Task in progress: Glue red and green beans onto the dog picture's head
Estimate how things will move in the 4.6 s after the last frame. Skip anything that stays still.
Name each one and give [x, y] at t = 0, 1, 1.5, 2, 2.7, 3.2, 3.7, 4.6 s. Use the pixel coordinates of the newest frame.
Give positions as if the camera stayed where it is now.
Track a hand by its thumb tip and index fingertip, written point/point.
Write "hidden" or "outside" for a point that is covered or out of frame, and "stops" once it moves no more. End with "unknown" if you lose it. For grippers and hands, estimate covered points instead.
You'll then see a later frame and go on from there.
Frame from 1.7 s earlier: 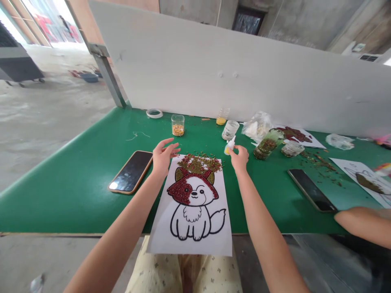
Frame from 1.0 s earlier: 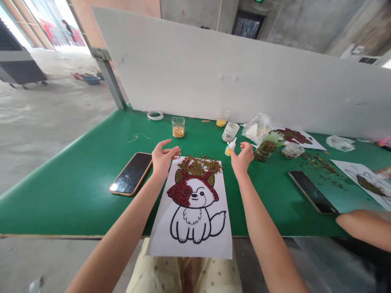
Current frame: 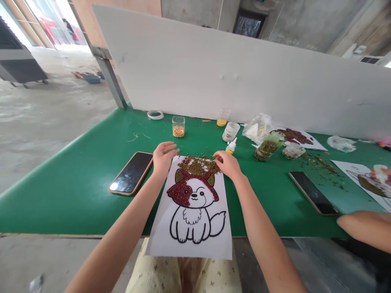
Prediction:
left hand: [178, 150]/[174, 144] [176, 150]/[172, 144] [175, 152]/[173, 144] [180, 153]/[179, 147] [174, 154]/[179, 146] [178, 151]/[175, 144] [202, 164]/[201, 158] [198, 161]/[197, 161]
right hand: [217, 160]/[214, 158] [217, 160]/[214, 158] [217, 160]/[214, 158] [217, 161]/[214, 159] [216, 158]/[215, 159] [216, 155]/[217, 155] [201, 159]/[204, 158] [200, 160]/[203, 159]

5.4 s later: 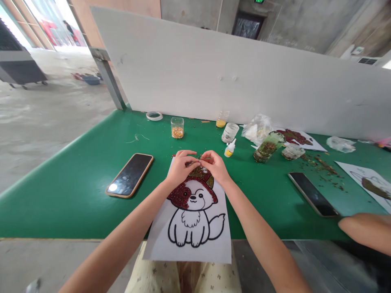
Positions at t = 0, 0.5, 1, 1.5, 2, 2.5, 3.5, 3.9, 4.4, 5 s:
left hand: [199, 162]/[200, 163] [197, 160]/[199, 162] [197, 162]/[198, 164] [195, 161]/[196, 164] [188, 160]/[189, 165] [194, 159]/[194, 162] [198, 162]/[198, 164] [197, 162]/[198, 165] [195, 162]/[196, 166] [190, 161]/[190, 165]

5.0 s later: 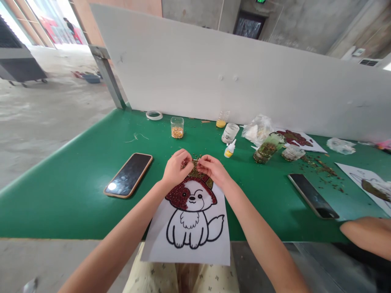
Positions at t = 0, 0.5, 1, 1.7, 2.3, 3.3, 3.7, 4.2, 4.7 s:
left hand: [190, 162]/[190, 166] [188, 158]/[184, 168] [189, 158]/[186, 163] [186, 157]/[186, 161] [180, 155]/[183, 155] stops
right hand: [199, 160]/[202, 162] [202, 158]/[206, 160] [191, 173]/[192, 173] [202, 163]/[201, 161] [218, 160]/[212, 157] [206, 164]/[199, 164] [206, 164]/[201, 166] stops

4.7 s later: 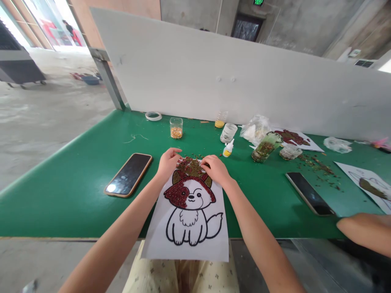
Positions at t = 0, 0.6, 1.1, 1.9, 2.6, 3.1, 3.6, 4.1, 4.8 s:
left hand: [181, 157]/[182, 152] [179, 156]/[181, 152] [179, 156]/[181, 152] [180, 157]/[182, 152] [179, 156]/[181, 152] [179, 156]/[182, 152] [179, 157]/[182, 152] [174, 150]/[178, 151] [180, 161]/[182, 157]
right hand: [202, 165]/[202, 168] [190, 181]/[191, 182] [193, 182]/[192, 184] [189, 184]/[189, 186] [186, 183]/[187, 185] [187, 183]/[187, 186] [188, 182]/[187, 184] [218, 163]/[211, 158] [211, 158]/[211, 155]

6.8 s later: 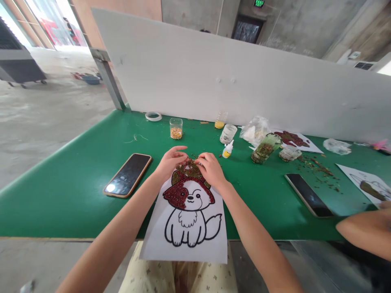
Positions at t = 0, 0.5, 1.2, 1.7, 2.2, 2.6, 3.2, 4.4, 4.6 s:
left hand: [187, 158]/[186, 149] [190, 161]/[191, 153] [190, 163]/[192, 154] [178, 154]/[180, 149] [172, 154]/[175, 152] [170, 154]/[173, 151] [171, 155]/[174, 151] stops
right hand: [199, 164]/[194, 164] [192, 166]/[191, 164] [196, 163]/[194, 162] [196, 165]/[195, 163] [189, 183]/[180, 176] [193, 182]/[186, 177] [193, 184]/[185, 179] [188, 184]/[183, 180] [189, 184]/[184, 180]

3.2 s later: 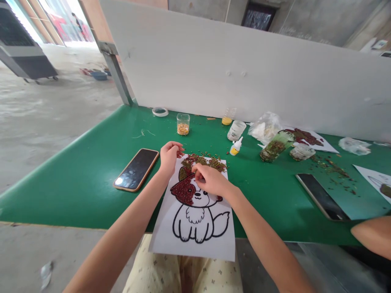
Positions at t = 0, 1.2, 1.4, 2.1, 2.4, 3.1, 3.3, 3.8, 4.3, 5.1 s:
left hand: [179, 150]/[181, 147] [180, 151]/[184, 147] [180, 151]/[184, 148] [181, 151]/[184, 148] [180, 151]/[184, 147] [180, 150]/[183, 147] [180, 151]/[183, 148] [179, 151]/[182, 148] [180, 151]/[183, 148] [197, 165]/[205, 156]
right hand: [200, 181]/[192, 175] [195, 180]/[190, 176] [196, 180]/[191, 176] [196, 180]/[191, 176] [196, 180]/[191, 177] [194, 177]/[190, 173] [202, 163]/[202, 164] [194, 180]/[194, 182] [194, 178]/[194, 181] [207, 164]/[203, 162]

